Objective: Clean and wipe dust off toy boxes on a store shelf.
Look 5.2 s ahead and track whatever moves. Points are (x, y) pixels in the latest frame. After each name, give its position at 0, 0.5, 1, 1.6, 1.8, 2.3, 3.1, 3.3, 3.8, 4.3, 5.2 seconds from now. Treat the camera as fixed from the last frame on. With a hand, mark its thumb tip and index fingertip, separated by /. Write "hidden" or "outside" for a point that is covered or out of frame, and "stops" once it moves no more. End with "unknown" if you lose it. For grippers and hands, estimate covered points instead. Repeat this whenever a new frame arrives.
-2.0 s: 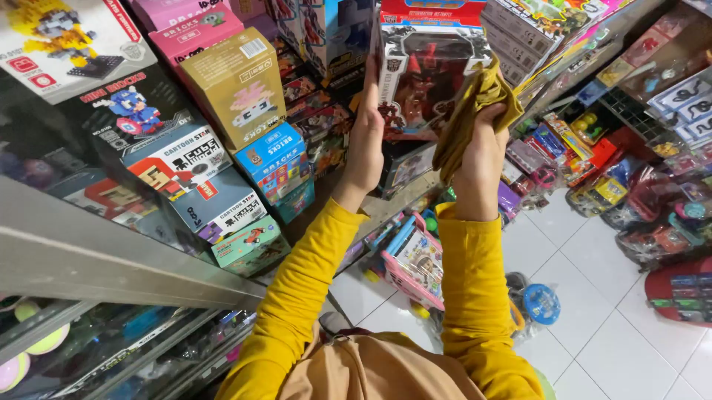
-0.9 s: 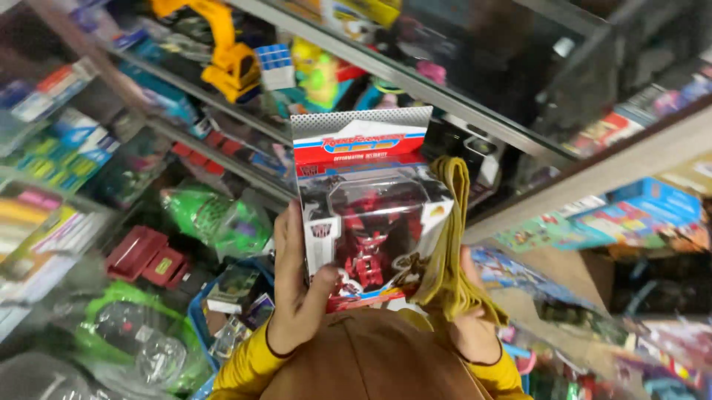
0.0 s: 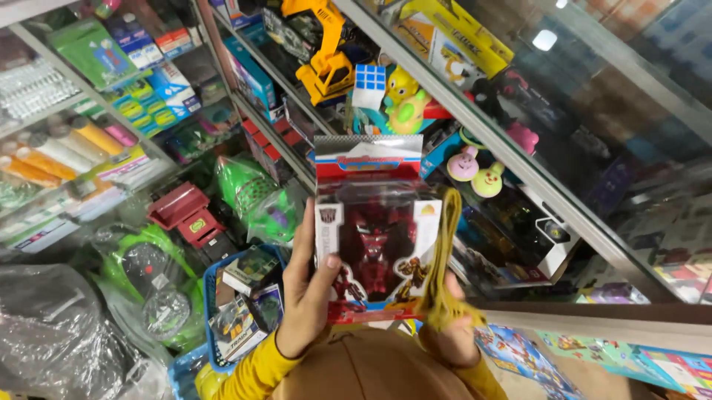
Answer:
red robot toy box: (374, 236) (373, 238) (365, 246) (373, 242) (384, 244) (389, 254) (388, 254) (398, 258) (367, 239) (392, 247) (401, 255)
mustard yellow cloth: (447, 270) (457, 236) (445, 287) (454, 279) (464, 260) (470, 270) (468, 268) (484, 281) (451, 288) (472, 260) (486, 264)
left hand: (334, 258)/(312, 203) (335, 267)/(310, 212) (330, 272)/(307, 217) (336, 268)/(314, 211) (343, 276)/(327, 216) (349, 283)/(332, 225) (344, 288)/(326, 228) (344, 289)/(329, 227) (329, 274)/(308, 217) (342, 277)/(327, 219) (352, 285)/(338, 225)
right hand: (466, 276)/(474, 232) (443, 284)/(437, 289) (449, 279)/(462, 244) (466, 318)/(453, 268) (485, 298)/(472, 256) (480, 293)/(475, 270) (497, 267)/(464, 266) (487, 274)/(468, 269) (458, 315)/(447, 277) (498, 271)/(467, 253) (508, 298)/(468, 283)

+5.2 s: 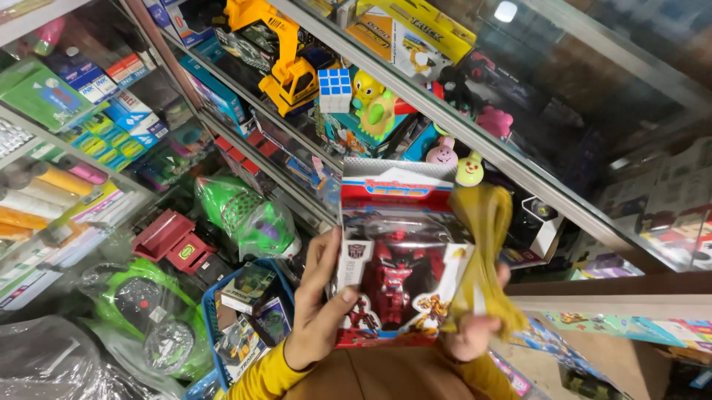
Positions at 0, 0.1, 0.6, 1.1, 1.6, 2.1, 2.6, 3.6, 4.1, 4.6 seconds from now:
red robot toy box: (398, 258) (379, 248) (383, 248) (369, 244) (398, 263) (362, 243) (390, 265) (379, 269) (376, 268) (365, 259)
mustard yellow cloth: (485, 267) (460, 279) (471, 289) (452, 293) (484, 267) (449, 295) (474, 265) (460, 274) (468, 299) (450, 294)
left hand: (349, 289)/(335, 229) (342, 281)/(323, 223) (342, 278)/(323, 222) (333, 282)/(311, 224) (345, 294)/(332, 234) (326, 276)/(307, 221) (338, 298)/(323, 236) (333, 305)/(316, 244) (335, 303)/(316, 244) (325, 301)/(304, 243)
right hand: (507, 300)/(466, 285) (506, 336)/(470, 306) (483, 282)/(460, 251) (501, 280)/(460, 265) (497, 321)/(463, 280) (464, 323)/(452, 292) (478, 305)/(467, 280) (473, 322)/(454, 275) (480, 326)/(479, 288) (447, 338)/(458, 288)

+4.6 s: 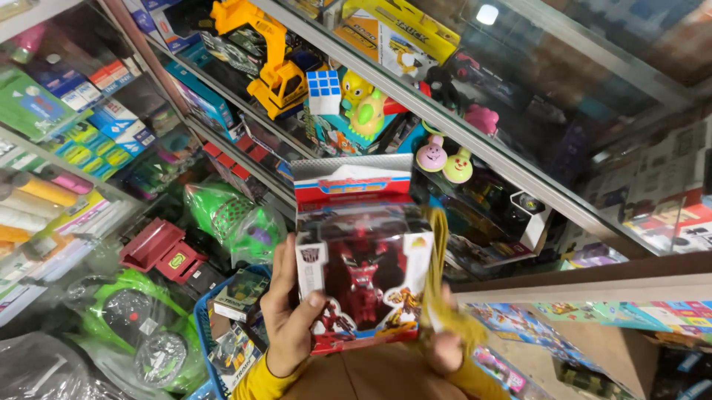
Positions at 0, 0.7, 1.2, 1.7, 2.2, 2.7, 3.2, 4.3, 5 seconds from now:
red robot toy box: (360, 259) (366, 260) (371, 256) (385, 267) (368, 260) (376, 259) (351, 236) (360, 274) (366, 269)
mustard yellow cloth: (445, 291) (453, 296) (454, 273) (473, 285) (452, 301) (456, 269) (446, 261) (455, 252) (465, 252)
left hand: (322, 302)/(299, 244) (327, 296)/(306, 236) (331, 295)/(311, 238) (339, 303)/(324, 243) (332, 296)/(313, 237) (334, 297)/(311, 238) (323, 279)/(257, 223) (324, 307)/(266, 233) (341, 337)/(301, 230)
right hand: (443, 335)/(452, 286) (480, 362)/(461, 315) (452, 306)/(455, 284) (487, 360)/(482, 307) (462, 300)/(437, 295) (527, 337)/(467, 288) (456, 302)/(444, 253) (442, 273)/(455, 230) (461, 282)/(464, 228)

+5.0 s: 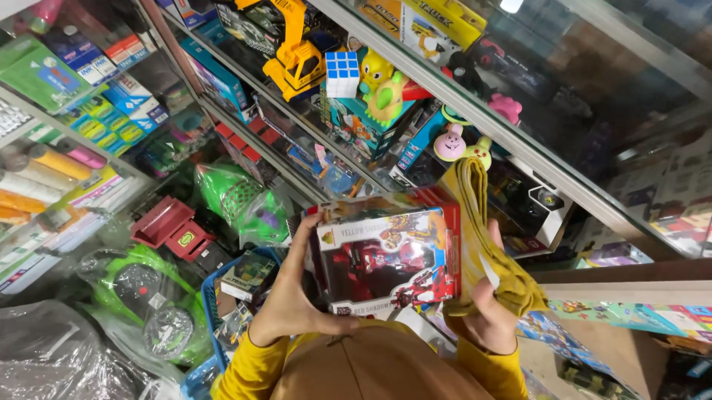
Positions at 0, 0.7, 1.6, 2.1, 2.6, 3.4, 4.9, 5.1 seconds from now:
red robot toy box: (384, 256) (388, 259) (388, 236) (376, 239) (373, 239) (374, 239) (367, 229) (378, 237)
mustard yellow cloth: (487, 244) (493, 220) (480, 214) (486, 230) (484, 262) (488, 271) (473, 283) (486, 276)
left hand: (356, 323)/(320, 212) (340, 308)/(274, 202) (344, 286)/(339, 239) (327, 286)/(320, 246) (335, 294)/(339, 265) (335, 294)/(335, 260) (329, 285)/(315, 237) (328, 288)/(323, 252)
right hand: (484, 275)/(487, 220) (498, 251)/(494, 199) (440, 249)/(490, 196) (470, 274)/(461, 227) (474, 294)/(490, 234) (481, 300)/(493, 239) (479, 291)/(494, 253) (473, 300)/(488, 252)

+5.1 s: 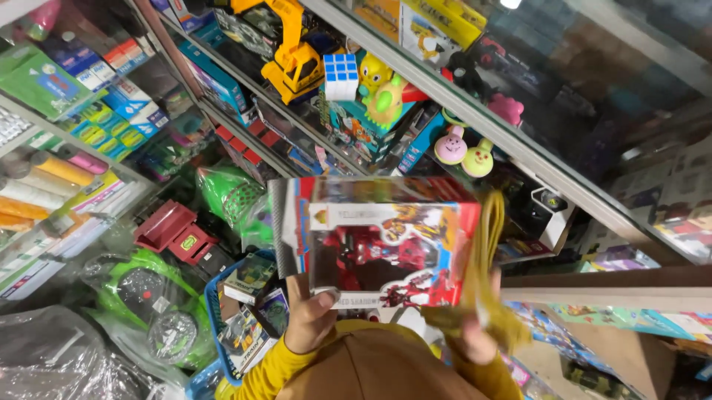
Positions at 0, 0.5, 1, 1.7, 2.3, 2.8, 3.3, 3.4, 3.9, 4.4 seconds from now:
red robot toy box: (378, 242) (368, 236) (386, 254) (359, 240) (375, 245) (379, 252) (368, 245) (378, 248) (369, 242) (371, 246)
mustard yellow cloth: (487, 280) (473, 282) (499, 228) (462, 306) (488, 264) (494, 235) (478, 285) (487, 269) (473, 287) (488, 263)
left hand: (328, 295)/(323, 258) (332, 294)/(322, 250) (337, 306)/(336, 268) (324, 299)/(311, 254) (328, 299)/(320, 256) (330, 303)/(319, 255) (323, 302)/(314, 264) (326, 303)/(325, 273) (325, 297)/(310, 249) (326, 303)/(313, 259)
right hand: (475, 304)/(489, 255) (472, 305)/(478, 249) (483, 297)/(504, 248) (460, 326)/(467, 274) (475, 294)/(481, 243) (480, 301)/(491, 239) (482, 308)/(493, 255) (478, 309)/(489, 257) (474, 316)/(482, 262) (474, 304)/(484, 251)

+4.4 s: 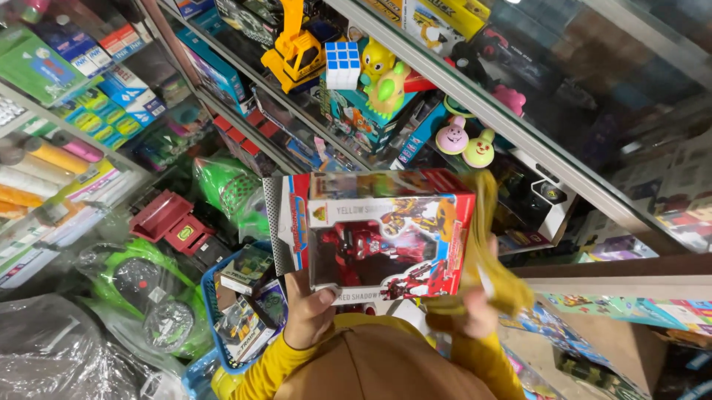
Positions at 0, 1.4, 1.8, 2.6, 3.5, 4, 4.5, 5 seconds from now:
mustard yellow cloth: (489, 256) (475, 267) (467, 274) (492, 257) (485, 269) (469, 272) (493, 250) (480, 278)
right hand: (475, 296)/(485, 243) (468, 287)/(472, 245) (456, 301)/(466, 262) (482, 270)/(501, 221) (474, 282)/(483, 234) (474, 280)/(481, 240) (479, 277)/(491, 228) (495, 279)/(488, 244)

